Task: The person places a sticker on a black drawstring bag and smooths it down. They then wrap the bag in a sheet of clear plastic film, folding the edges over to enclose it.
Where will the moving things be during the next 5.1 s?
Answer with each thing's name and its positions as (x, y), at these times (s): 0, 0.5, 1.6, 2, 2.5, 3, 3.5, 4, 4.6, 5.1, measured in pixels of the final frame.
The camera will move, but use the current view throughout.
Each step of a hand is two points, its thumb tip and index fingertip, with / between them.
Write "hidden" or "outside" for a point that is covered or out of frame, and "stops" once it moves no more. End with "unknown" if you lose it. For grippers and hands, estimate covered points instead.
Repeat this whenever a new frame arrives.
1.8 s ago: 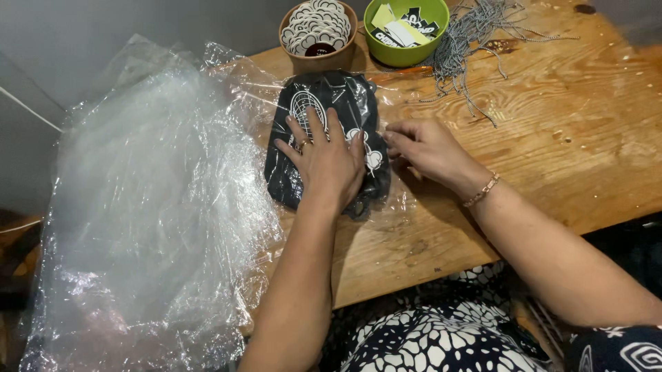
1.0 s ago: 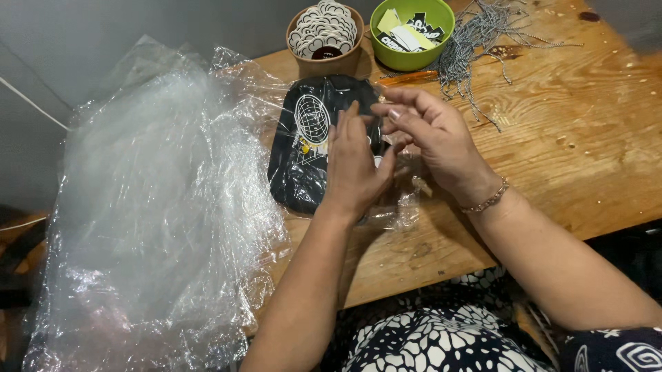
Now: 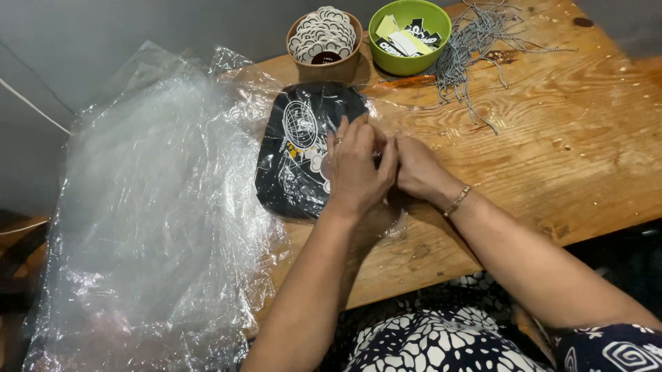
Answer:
black printed pouch bag: (314, 152) (310, 153) (288, 149) (295, 150) (342, 157) (322, 158) (314, 157) (308, 158) (319, 156) (339, 153)
clear plastic sleeve: (310, 148) (310, 149) (309, 147) (315, 147) (344, 155) (350, 157) (345, 156) (346, 156) (357, 153) (375, 150)
left hand: (394, 146)/(380, 146) (365, 172)/(350, 123) (335, 168)/(309, 127) (376, 152)/(323, 123) (340, 138)/(298, 132) (376, 139)/(332, 122) (375, 133)/(339, 123) (367, 126)/(335, 112) (360, 131)/(321, 124) (372, 122)/(352, 119)
right hand: (382, 174)/(378, 163) (383, 171)/(376, 152) (382, 179)/(382, 169) (382, 194)/(383, 187) (393, 154)/(384, 146) (386, 187)/(372, 164) (373, 188)/(375, 175) (374, 182)/(360, 162) (368, 168)/(363, 153) (377, 143)/(357, 131)

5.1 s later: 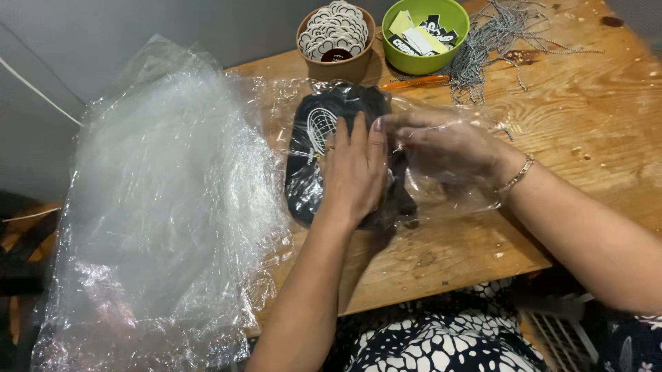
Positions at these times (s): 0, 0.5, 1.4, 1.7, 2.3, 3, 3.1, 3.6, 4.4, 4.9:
black printed pouch bag: (345, 156) (359, 156) (339, 151) (331, 153) (328, 154) (330, 154) (331, 156) (334, 156) (335, 156) (349, 158)
clear plastic sleeve: (383, 154) (402, 158) (390, 158) (384, 157) (383, 158) (392, 157) (392, 160) (393, 161) (395, 155) (403, 157)
left hand: (381, 126)/(360, 120) (394, 135)/(365, 120) (402, 137)/(369, 121) (404, 142)/(372, 125) (382, 128)/(363, 109) (403, 149)/(376, 114) (396, 143)/(371, 109) (400, 169)/(377, 132) (357, 116)/(342, 91) (312, 91)/(292, 98)
right hand: (385, 148)/(365, 134) (414, 177)/(409, 167) (395, 156)/(399, 143) (390, 167)/(374, 147) (390, 177)/(379, 145) (518, 99)/(498, 79) (481, 116)/(453, 95) (376, 132)/(382, 103) (382, 137)/(396, 105) (395, 142)/(401, 108)

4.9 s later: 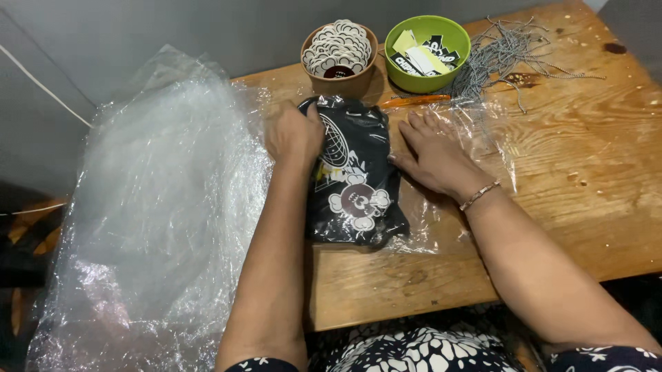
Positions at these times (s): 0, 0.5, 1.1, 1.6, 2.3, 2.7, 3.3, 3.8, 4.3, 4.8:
black printed pouch bag: (348, 172) (360, 193) (367, 194) (368, 194) (363, 194) (363, 193) (364, 195) (363, 195) (365, 193) (357, 194)
clear plastic sleeve: (400, 174) (407, 190) (420, 191) (415, 185) (415, 185) (415, 185) (417, 184) (414, 186) (411, 185) (409, 187)
left hand: (314, 105)/(295, 111) (311, 130)/(286, 126) (301, 118)/(302, 126) (293, 117)/(284, 121) (380, 140)/(372, 114) (379, 142)/(373, 113) (383, 140)/(372, 115) stops
right hand: (392, 159)/(400, 125) (407, 168)/(406, 135) (344, 167)/(349, 131) (378, 142)/(386, 114) (404, 126)/(418, 105) (375, 141)/(380, 115) (390, 133)/(389, 117) (381, 139)/(391, 112) (366, 159)/(385, 129) (383, 207)/(384, 170)

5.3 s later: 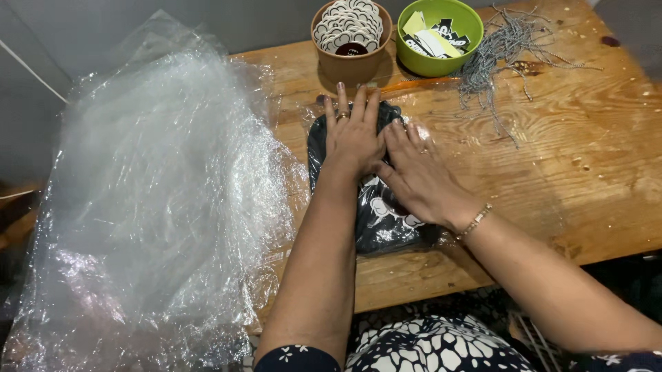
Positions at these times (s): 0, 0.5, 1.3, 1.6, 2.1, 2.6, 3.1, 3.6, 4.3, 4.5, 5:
left hand: (394, 125)/(376, 92) (398, 126)/(377, 92) (398, 142)/(372, 100) (398, 150)/(367, 104) (408, 149)/(376, 111) (412, 137)/(388, 108) (408, 132)/(392, 105) (407, 135)/(386, 107) (409, 141)/(390, 111) stops
right hand: (373, 163)/(388, 129) (390, 150)/(412, 122) (407, 182)/(419, 163) (408, 180)/(423, 160) (408, 187)/(413, 166) (410, 188)/(411, 162) (439, 174)/(455, 144) (410, 128)/(418, 104) (427, 116)/(441, 96) (413, 118)/(423, 93) (428, 117)/(449, 92)

